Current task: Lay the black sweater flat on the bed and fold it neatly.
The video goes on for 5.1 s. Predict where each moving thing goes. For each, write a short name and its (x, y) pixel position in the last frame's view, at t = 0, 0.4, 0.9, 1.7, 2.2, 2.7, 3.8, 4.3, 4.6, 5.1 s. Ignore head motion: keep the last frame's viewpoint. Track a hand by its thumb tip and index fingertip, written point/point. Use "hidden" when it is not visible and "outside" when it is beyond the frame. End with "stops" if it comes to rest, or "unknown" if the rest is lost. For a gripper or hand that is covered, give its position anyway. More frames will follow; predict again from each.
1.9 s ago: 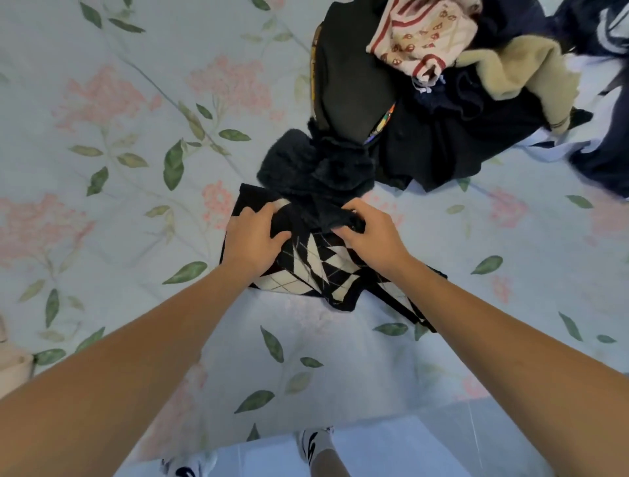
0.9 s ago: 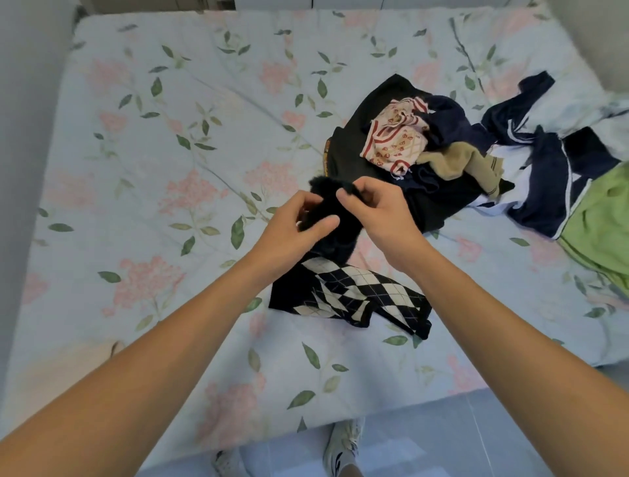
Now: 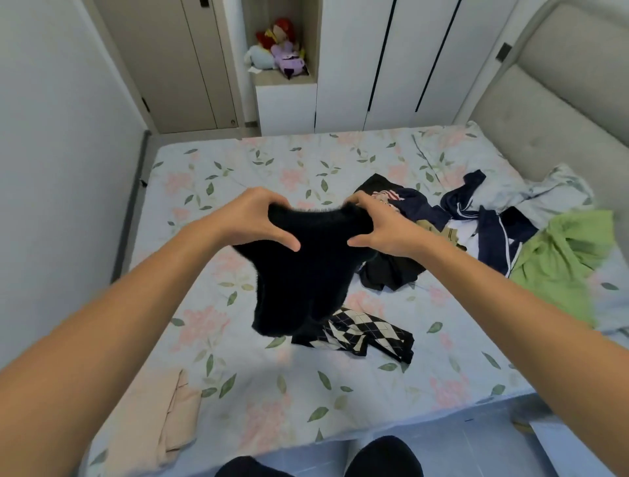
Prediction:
fuzzy black sweater: (303, 266) (300, 258) (298, 221) (296, 339) (294, 337) (297, 341) (277, 350) (276, 349) (277, 346) (279, 336)
left hand: (300, 244)/(289, 230) (245, 215)/(236, 208) (224, 215)/(235, 210) (257, 426)/(264, 417) (338, 404)/(329, 393) (327, 427)/(326, 409) (254, 410)/(255, 410) (264, 392)/(257, 401) (262, 395)/(260, 405) (263, 389)/(258, 377)
right hand: (346, 241)/(345, 211) (364, 204)/(368, 200) (351, 218)/(360, 213) (329, 415)/(325, 409) (323, 314)/(321, 310) (318, 293)/(323, 290) (281, 284)/(284, 283) (274, 326)/(265, 313) (276, 309)/(270, 294) (285, 407)/(276, 377)

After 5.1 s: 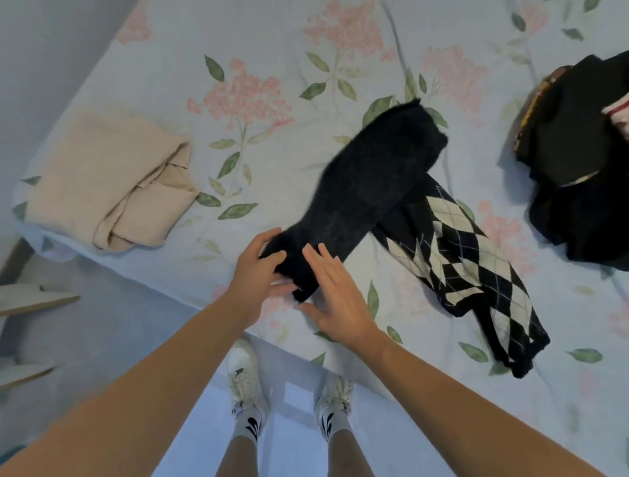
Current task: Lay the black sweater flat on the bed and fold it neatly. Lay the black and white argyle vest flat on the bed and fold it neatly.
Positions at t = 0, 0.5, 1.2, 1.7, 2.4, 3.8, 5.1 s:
fuzzy black sweater: (356, 195) (370, 185) (395, 153) (389, 156) (254, 209) (101, 176) hidden
black and white argyle vest: (458, 264) (458, 264) (458, 264) (458, 264) (458, 264) (458, 264) (478, 275)
left hand: (282, 253)/(285, 232) (306, 244)/(311, 226) (408, 99)/(411, 82) (376, 170)/(357, 160) (219, 209)/(218, 199) (131, 169)/(127, 133) (499, 264)/(504, 261)
right hand: (299, 297)/(310, 249) (331, 257)/(326, 243) (440, 147)/(459, 133) (409, 141)/(448, 134) (260, 172)/(271, 159) (158, 147)/(158, 119) (536, 316)/(556, 289)

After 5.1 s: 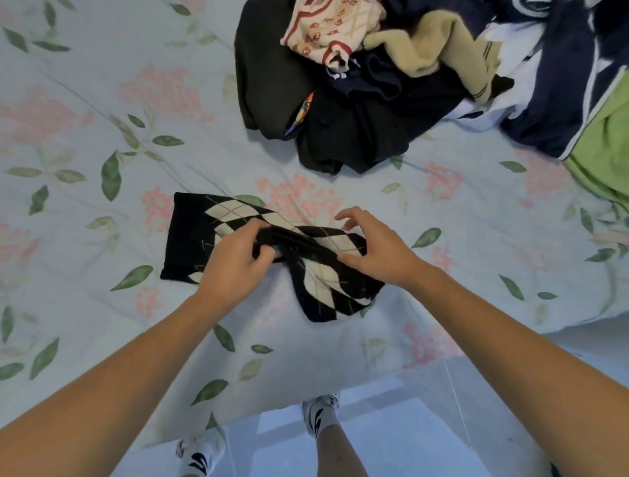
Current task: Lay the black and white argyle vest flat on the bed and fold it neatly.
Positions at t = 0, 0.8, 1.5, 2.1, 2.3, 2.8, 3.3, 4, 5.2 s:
black and white argyle vest: (280, 254) (265, 249) hidden hidden hidden hidden hidden hidden hidden
left hand: (268, 243)/(273, 236) (269, 288)/(264, 276) unknown
right hand: (338, 255)/(338, 222) (339, 294)/(335, 283) unknown

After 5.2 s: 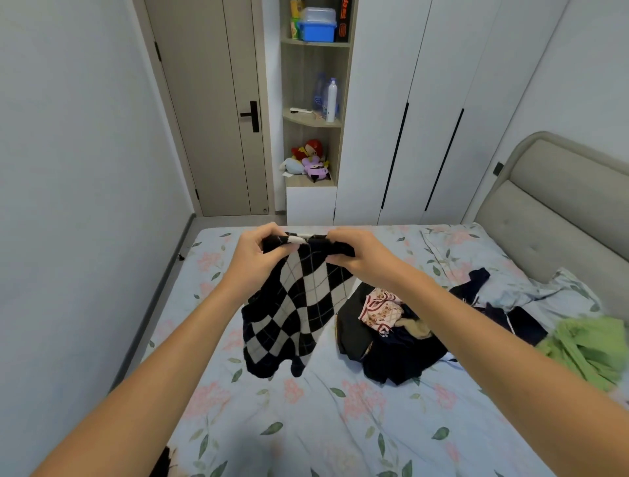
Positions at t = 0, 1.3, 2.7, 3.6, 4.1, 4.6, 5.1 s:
black and white argyle vest: (297, 303) (288, 417) (285, 415) (285, 376) (278, 382) (184, 447) outside
left hand: (297, 243)/(292, 246) (276, 385)/(274, 387) (260, 476)/(251, 472) (268, 374)/(250, 371) (267, 394)/(264, 394) (155, 464)/(159, 458) outside
right hand: (329, 257)/(326, 252) (309, 379)/(310, 381) (315, 463)/(320, 460) (312, 373)/(321, 372) (291, 378)/(297, 379) (206, 428)/(208, 420) outside/(171, 465)

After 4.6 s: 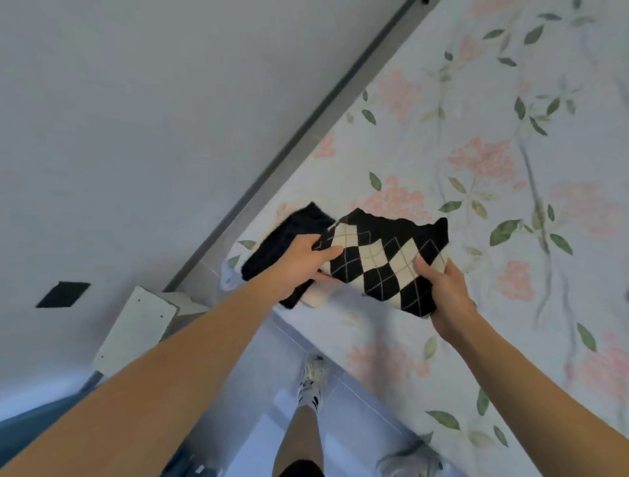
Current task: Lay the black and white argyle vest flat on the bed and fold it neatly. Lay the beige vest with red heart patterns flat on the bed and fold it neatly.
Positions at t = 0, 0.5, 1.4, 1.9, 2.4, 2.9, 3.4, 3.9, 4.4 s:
black and white argyle vest: (383, 261) (290, 266) (289, 257) (311, 270) stops
beige vest with red hearts: outside outside outside outside outside outside outside (530, 318) (535, 325)
left hand: (341, 250)/(345, 245) (252, 263)/(240, 238) (312, 252)/(315, 226) (540, 315)/(550, 284) outside outside (611, 339)/outside (462, 334)/(456, 325) (479, 352)/(486, 351)
right hand: (416, 257)/(419, 247) (316, 275)/(345, 254) (341, 259)/(354, 233) (562, 343)/(589, 318) outside outside outside (526, 344)/(542, 316) (558, 387)/(562, 377)

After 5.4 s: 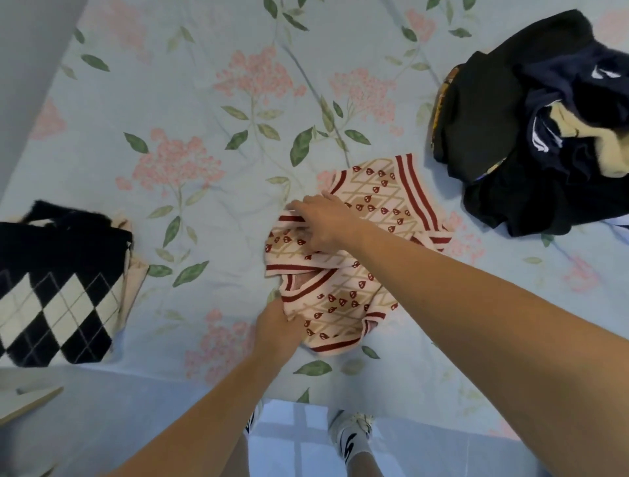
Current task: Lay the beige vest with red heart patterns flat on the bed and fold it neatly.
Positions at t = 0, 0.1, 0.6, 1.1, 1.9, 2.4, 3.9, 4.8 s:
beige vest with red hearts: (354, 258) (351, 255) (346, 148) (344, 191) (317, 241) (311, 244) (277, 244) (277, 241)
left hand: (296, 319)/(303, 306) (281, 307)/(287, 302) (203, 109)/(199, 122) (126, 48)/(104, 83) (341, 297)/(339, 259) (414, 354)/(398, 317) (229, 272)/(228, 275) (206, 288)/(238, 255)
right hand: (306, 246)/(293, 211) (313, 235)/(309, 226) (497, 52)/(477, 51) outside (379, 232)/(376, 202) (377, 208)/(389, 164) (273, 226)/(271, 196) (310, 302)/(286, 274)

